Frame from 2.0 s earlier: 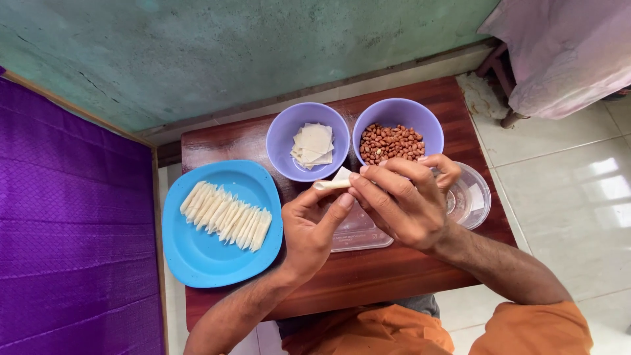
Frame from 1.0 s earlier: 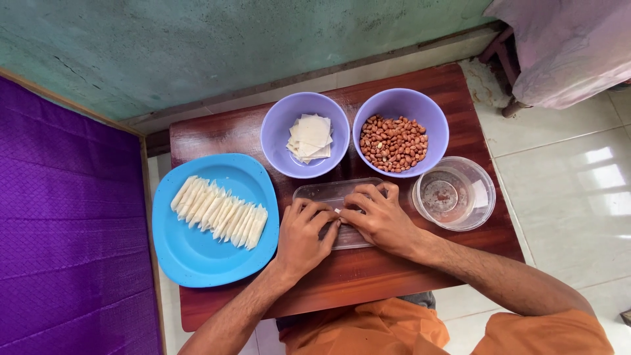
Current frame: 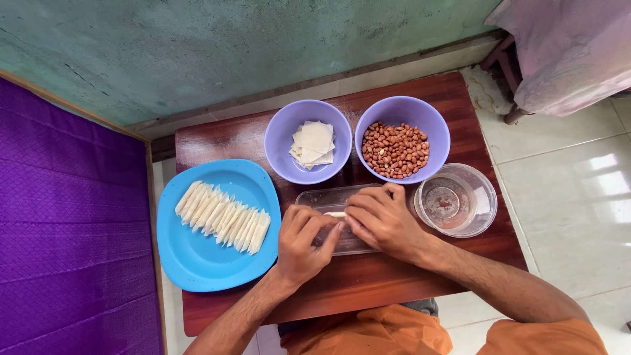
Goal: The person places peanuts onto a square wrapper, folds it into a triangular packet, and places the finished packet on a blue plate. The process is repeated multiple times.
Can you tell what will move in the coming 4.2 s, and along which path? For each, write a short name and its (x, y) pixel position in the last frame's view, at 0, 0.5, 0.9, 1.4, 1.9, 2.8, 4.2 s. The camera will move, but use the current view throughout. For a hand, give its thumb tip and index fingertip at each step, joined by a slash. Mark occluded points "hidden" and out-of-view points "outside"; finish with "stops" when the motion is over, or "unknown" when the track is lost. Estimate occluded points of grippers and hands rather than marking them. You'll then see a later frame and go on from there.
rolled white wrapper packet: (336, 214) (370, 189) (393, 185) (422, 188) (429, 178) (424, 193) (342, 177)
left hand: (342, 223)/(338, 223) (378, 211)/(379, 191) (406, 194)/(407, 187) (427, 186)/(426, 190) (437, 179)/(436, 181) (429, 195)/(428, 196) (346, 179)/(345, 174)
right hand: (348, 217)/(348, 212) (389, 195)/(391, 192) (411, 203)/(413, 192) (438, 234)/(455, 202) (438, 239)/(454, 210) (454, 195)/(442, 187) (358, 205)/(363, 177)

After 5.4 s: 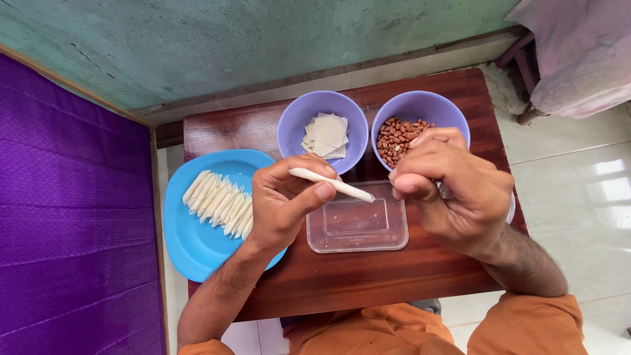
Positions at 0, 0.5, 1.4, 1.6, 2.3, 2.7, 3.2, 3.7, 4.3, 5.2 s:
rolled white wrapper packet: (332, 184) (334, 191) (345, 188) (344, 191) (349, 189) (351, 194) (348, 191) (346, 189) (351, 190) (338, 170)
left hand: (334, 186)/(331, 178) (353, 202)/(350, 193) (346, 187)/(345, 181) (345, 189)/(345, 185) (350, 195)/(337, 151) (352, 201)/(336, 158) (347, 195)/(337, 160) (344, 192)/(323, 168) (352, 196)/(346, 169) (332, 169)/(337, 170)
right hand: (403, 180)/(404, 187) (356, 197)/(360, 164) (400, 158)/(401, 176) (381, 158)/(385, 151) (357, 179)/(358, 150) (360, 187)/(349, 161) (358, 189)/(345, 160) (357, 177)/(343, 165) (358, 186)/(350, 151) (341, 177)/(356, 154)

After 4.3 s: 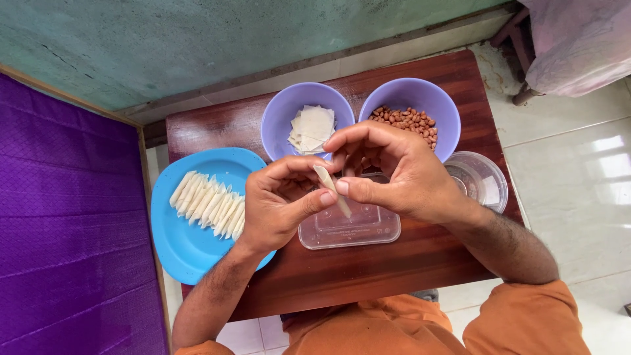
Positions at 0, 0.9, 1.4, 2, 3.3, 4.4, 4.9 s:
rolled white wrapper packet: (332, 190) (317, 170) (322, 181) (325, 171) (312, 169) (312, 180) (305, 184)
left hand: (334, 196)/(327, 168) (311, 169)/(318, 169) (319, 189)/(298, 158) (326, 192)/(304, 152) (312, 174)/(311, 169) (317, 184)/(312, 181) (312, 186)/(304, 179)
right hand: (338, 186)/(329, 150) (321, 177)/(332, 154) (327, 182)/(337, 169) (332, 177)/(340, 144) (319, 192)/(321, 169) (320, 181)/(322, 173) (312, 187)/(314, 180)

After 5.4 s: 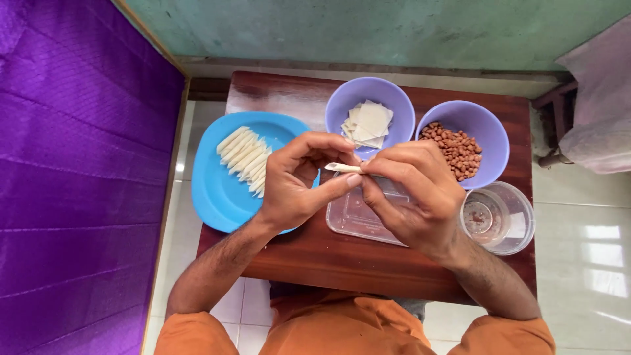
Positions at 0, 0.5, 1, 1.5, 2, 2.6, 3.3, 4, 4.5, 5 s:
rolled white wrapper packet: (347, 169) (244, 158) (218, 160) (228, 148) (252, 170) (262, 172) (248, 173) (247, 178) (248, 181) (266, 189)
left hand: (360, 180)/(350, 149) (250, 161)/(252, 154) (218, 158)/(203, 131) (226, 152)/(211, 138) (248, 177)/(250, 174) (255, 176)/(259, 171) (255, 174)/(250, 164) (249, 174)/(249, 173) (253, 180)/(253, 178) (265, 189)/(264, 183)
right hand: (362, 172)/(366, 168) (253, 174)/(248, 158) (224, 156)/(218, 148) (234, 169)/(231, 145) (260, 165)/(252, 163) (268, 166)/(260, 164) (256, 174)/(252, 165) (253, 174)/(252, 175) (255, 182)/(245, 180) (276, 185)/(275, 185)

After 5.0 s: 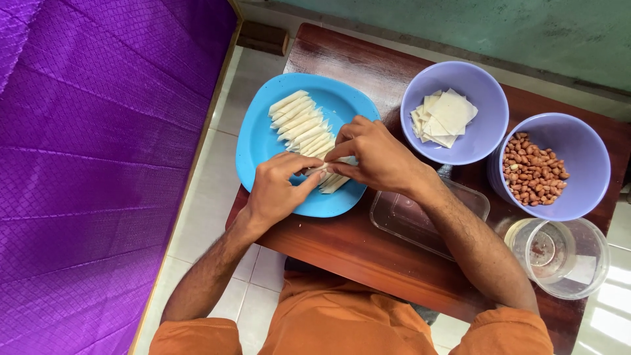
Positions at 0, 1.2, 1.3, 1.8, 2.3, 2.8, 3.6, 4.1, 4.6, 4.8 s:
thin white square wrapper: (451, 112) (451, 112) (451, 112) (451, 112) (451, 112) (455, 109) (491, 80) (505, 71) (510, 62) (511, 63)
left hand: (320, 169)/(323, 163) (322, 170)/(326, 167) (324, 169)/(327, 166) (404, 156)/(403, 153) (417, 126)/(436, 106) (437, 118)/(441, 104) (466, 88)/(460, 80) (478, 73)/(490, 71) (477, 108)/(484, 87) (473, 106)/(489, 76)
right hand: (333, 167)/(332, 166) (351, 156)/(350, 164) (357, 156)/(353, 161) (449, 164)/(450, 164) (455, 121)/(465, 115) (459, 116)/(464, 118) (486, 91)/(493, 90) (506, 75)/(496, 71) (505, 66)/(512, 56) (513, 59)/(521, 61)

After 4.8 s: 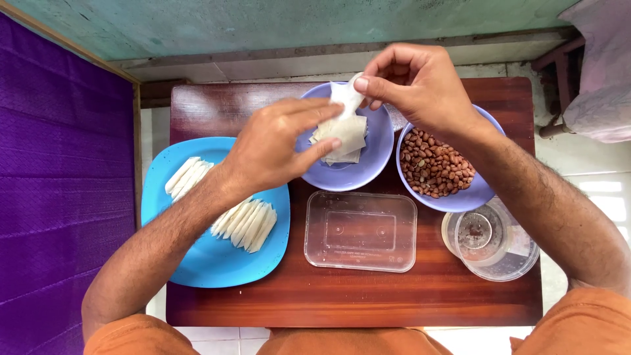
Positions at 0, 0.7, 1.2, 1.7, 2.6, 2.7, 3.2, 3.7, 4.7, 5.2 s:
thin white square wrapper: (346, 98) (302, 102) (303, 103) (305, 107) (396, 149) (403, 170) (415, 232) (422, 251) (358, 162) (358, 156)
left hand: (337, 143)/(341, 108) (306, 111)/(307, 99) (306, 116)/(307, 102) (307, 120)/(307, 107) (372, 118)/(376, 123) (382, 148)/(396, 156) (401, 224)/(406, 148) (410, 238)/(412, 186) (349, 170)/(353, 167) (350, 164)/(348, 161)
right hand: (354, 86)/(364, 84) (351, 144)/(339, 126) (348, 155)/(330, 136) (349, 147)/(334, 129) (406, 133)/(397, 143) (416, 164)/(399, 161) (433, 239)/(437, 200) (421, 246)/(417, 232) (357, 161)/(359, 161) (349, 155)/(351, 157)

